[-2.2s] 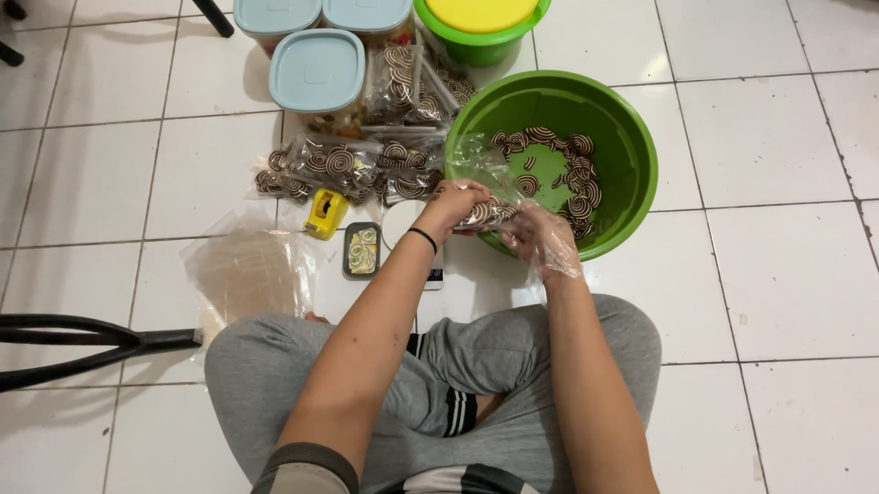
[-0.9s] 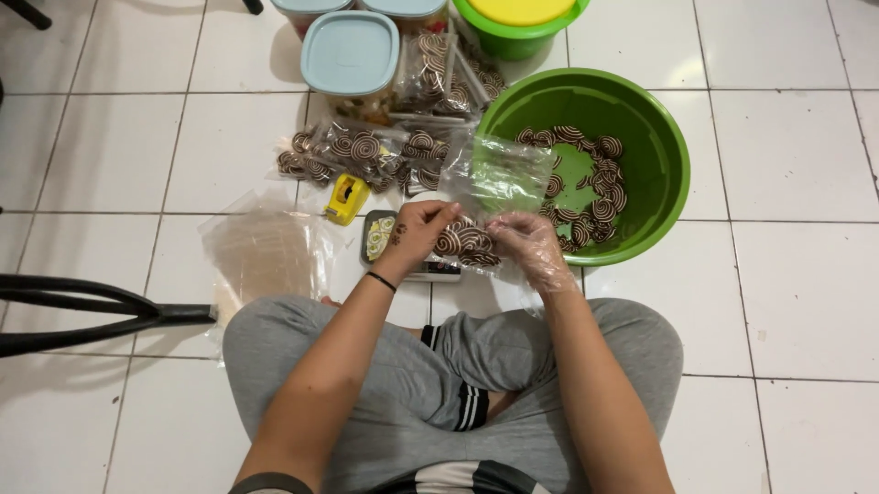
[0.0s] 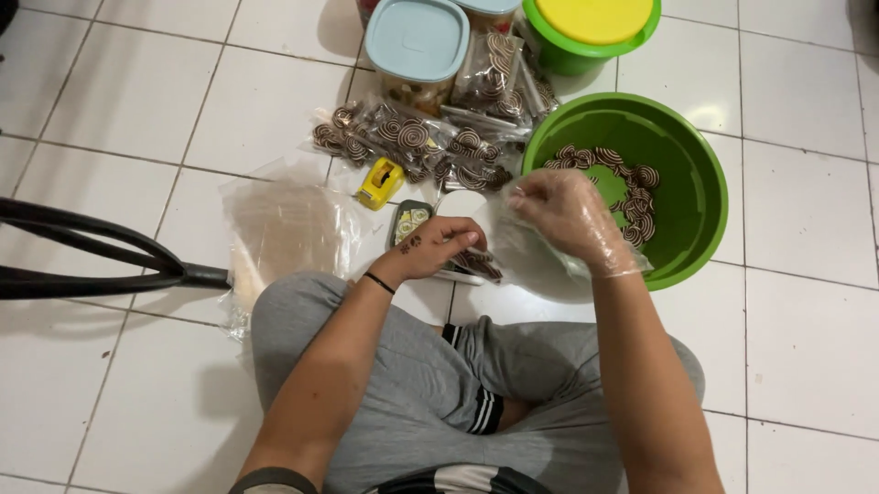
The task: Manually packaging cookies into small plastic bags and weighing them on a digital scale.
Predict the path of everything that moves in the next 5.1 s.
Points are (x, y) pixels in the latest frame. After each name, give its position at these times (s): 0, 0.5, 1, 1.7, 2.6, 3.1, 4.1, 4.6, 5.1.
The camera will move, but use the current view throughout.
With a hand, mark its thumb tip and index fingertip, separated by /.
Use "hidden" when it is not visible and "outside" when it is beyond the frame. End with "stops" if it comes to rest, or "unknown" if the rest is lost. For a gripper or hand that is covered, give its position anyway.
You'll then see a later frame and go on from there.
clear plastic bag of spiral cookies: (497, 244) (489, 233) (479, 205) (479, 207) (472, 206) (473, 206) (590, 204) (596, 211) (608, 213)
left hand: (475, 234)/(485, 243) (462, 215)/(476, 223) (448, 197)/(460, 204) (440, 175)/(432, 166) (446, 219)/(445, 219) (454, 222)/(451, 222) (548, 225)/(543, 217) (561, 208)/(550, 214) (583, 231)/(580, 206)
right hand: (507, 208)/(513, 192) (504, 174)/(527, 191) (494, 233)/(491, 235) (505, 244)/(518, 234) (503, 247)/(512, 236) (494, 217)/(510, 217) (589, 221)/(579, 225) (593, 225)/(587, 223) (602, 219)/(599, 219)

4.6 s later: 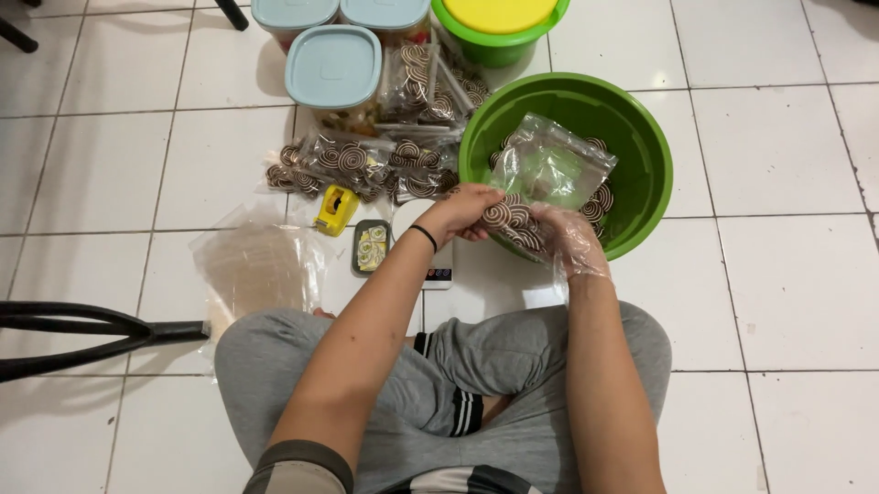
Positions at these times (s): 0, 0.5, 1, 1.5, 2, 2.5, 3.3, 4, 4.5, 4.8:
clear plastic bag of spiral cookies: (538, 189) (545, 189) (540, 194) (541, 187) (545, 191) (551, 190) (543, 187) (484, 220) (475, 222) (457, 231)
left hand: (501, 195)/(497, 201) (517, 213)/(514, 189) (504, 189)/(505, 197) (511, 197)/(508, 195) (518, 204)/(509, 194) (507, 191)/(497, 180) (519, 199)/(509, 201) (476, 256)/(468, 223) (467, 261)/(457, 235) (460, 261)/(447, 236)
right hand: (532, 205)/(533, 203) (537, 197)/(542, 196) (534, 203)/(540, 202) (525, 206)/(528, 198) (526, 210)/(536, 203) (544, 194)/(538, 198) (544, 196)/(541, 193) (476, 255)/(478, 225) (463, 256)/(470, 235) (450, 262)/(452, 243)

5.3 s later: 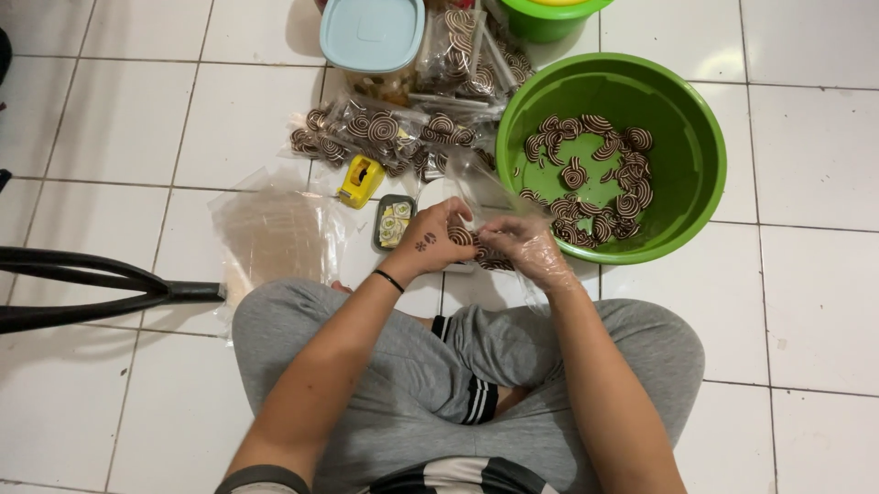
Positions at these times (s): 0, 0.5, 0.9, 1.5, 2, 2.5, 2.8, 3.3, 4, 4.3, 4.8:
clear plastic bag of spiral cookies: (483, 220) (467, 217) (461, 208) (458, 200) (455, 199) (456, 197) (453, 205) (490, 196) (551, 159) (555, 169) (537, 163)
left hand: (477, 253)/(466, 227) (454, 243)/(456, 226) (447, 238)/(439, 220) (437, 203)/(410, 185) (412, 199)/(412, 192) (430, 189)/(432, 186) (438, 195)/(432, 188) (486, 232)/(487, 221) (540, 194)/(537, 175) (558, 204)/(552, 182) (546, 173)/(533, 170)
right hand: (478, 245)/(482, 233) (484, 226)/(480, 223) (484, 199)/(478, 219) (495, 217)/(507, 195) (495, 225)/(514, 199) (489, 217)/(507, 203) (479, 216)/(484, 207) (505, 202)/(504, 195) (565, 204)/(570, 205) (565, 200)/(564, 200) (542, 220)/(559, 188)

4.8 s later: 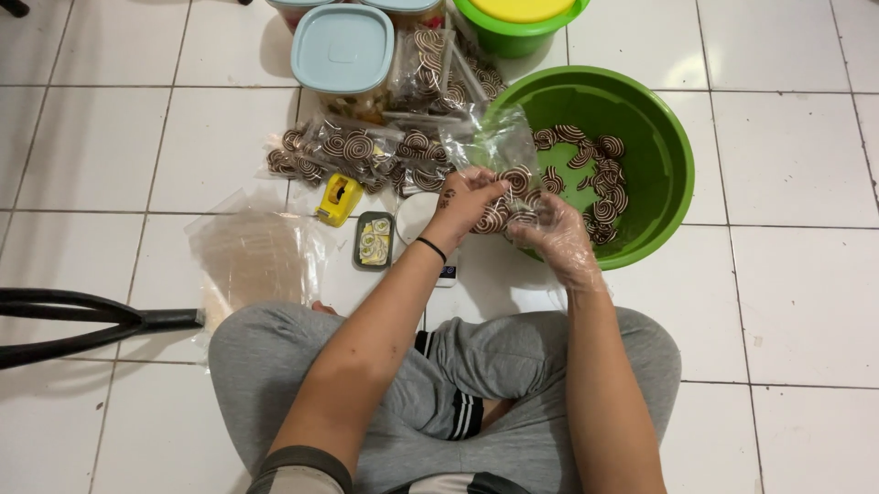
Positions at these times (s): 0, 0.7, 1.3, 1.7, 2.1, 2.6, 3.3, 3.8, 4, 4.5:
clear plastic bag of spiral cookies: (500, 176) (498, 181) (508, 182) (487, 177) (495, 182) (507, 191) (514, 205) (531, 209) (526, 209) (479, 199)
left hand: (511, 185)/(499, 181) (521, 194)/(510, 181) (531, 188)/(511, 182) (502, 176)/(490, 170) (506, 173)/(498, 170) (511, 184)/(506, 182) (528, 203)/(518, 196) (523, 199)/(518, 202) (506, 203)/(506, 202) (434, 217)/(432, 209)
right hand: (507, 232)/(524, 200) (527, 205)/(528, 199) (511, 221)/(521, 217) (511, 224)/(518, 207) (525, 212)/(528, 209) (513, 223)/(520, 224) (531, 201)/(532, 209) (561, 201)/(572, 182) (555, 196)/(560, 189) (500, 221)/(500, 212)

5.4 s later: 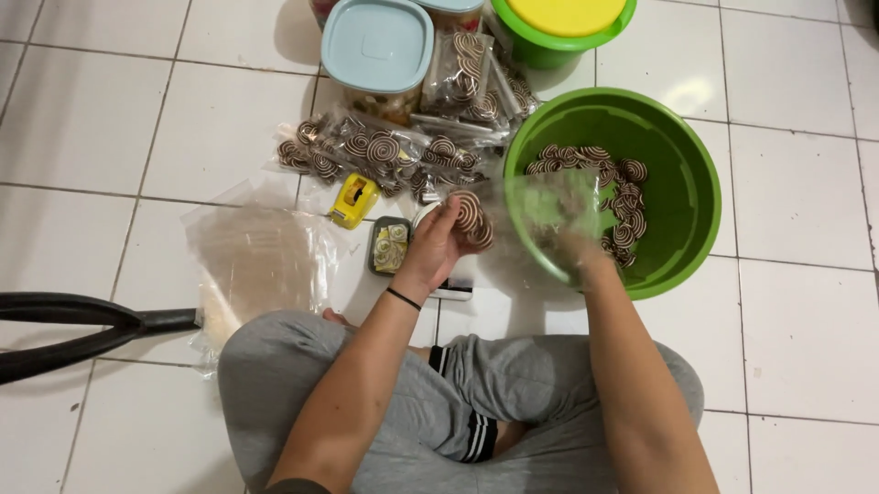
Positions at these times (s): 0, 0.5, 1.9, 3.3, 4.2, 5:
clear plastic bag of spiral cookies: (515, 224) (506, 222) (498, 225) (500, 227) (503, 237) (504, 240)
left hand: (458, 197)/(474, 206) (443, 199)/(457, 206) (442, 197)/(457, 211) (455, 201)/(470, 213) (462, 207)/(471, 218) (464, 209)/(470, 220)
right hand: (535, 228)/(552, 213) (556, 244)/(557, 233) (558, 222)/(557, 220) (568, 235)/(582, 241) (569, 222)/(576, 251) (574, 227)/(588, 247)

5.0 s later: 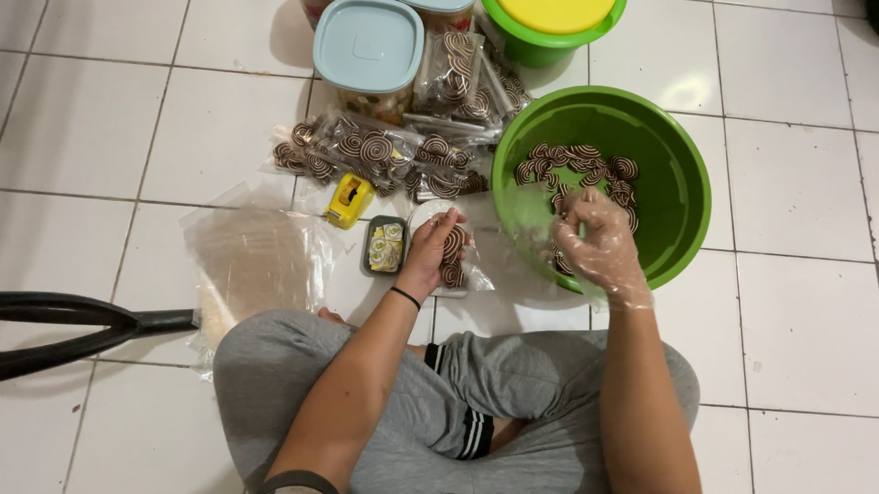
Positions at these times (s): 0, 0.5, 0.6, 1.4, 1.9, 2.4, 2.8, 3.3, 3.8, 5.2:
clear plastic bag of spiral cookies: (494, 240) (490, 239) (490, 239) (492, 267) (497, 245) (501, 238) (493, 230) (533, 233) (510, 223) (457, 214)
brown and white spiral cookie: (570, 207) (564, 213) (560, 213) (485, 233) (573, 209) (510, 231) (496, 237) hidden hidden hidden
left hand: (453, 209)/(460, 221) (446, 207)/(457, 218) (445, 206)/(457, 217) (476, 231)/(474, 221) (457, 217)/(458, 208) (459, 218)/(465, 211) (455, 214)/(459, 207) (486, 242)/(487, 229) (499, 257)/(498, 231) (435, 204)/(443, 209)
right hand: (562, 227)/(576, 248) (557, 240)/(571, 256) (554, 240)/(567, 257) (485, 248)/(492, 228) (583, 223)/(583, 209) (555, 216)/(554, 186) (530, 249)/(527, 225) (551, 217)/(547, 193) (523, 241)/(528, 223) (504, 241)/(505, 229)

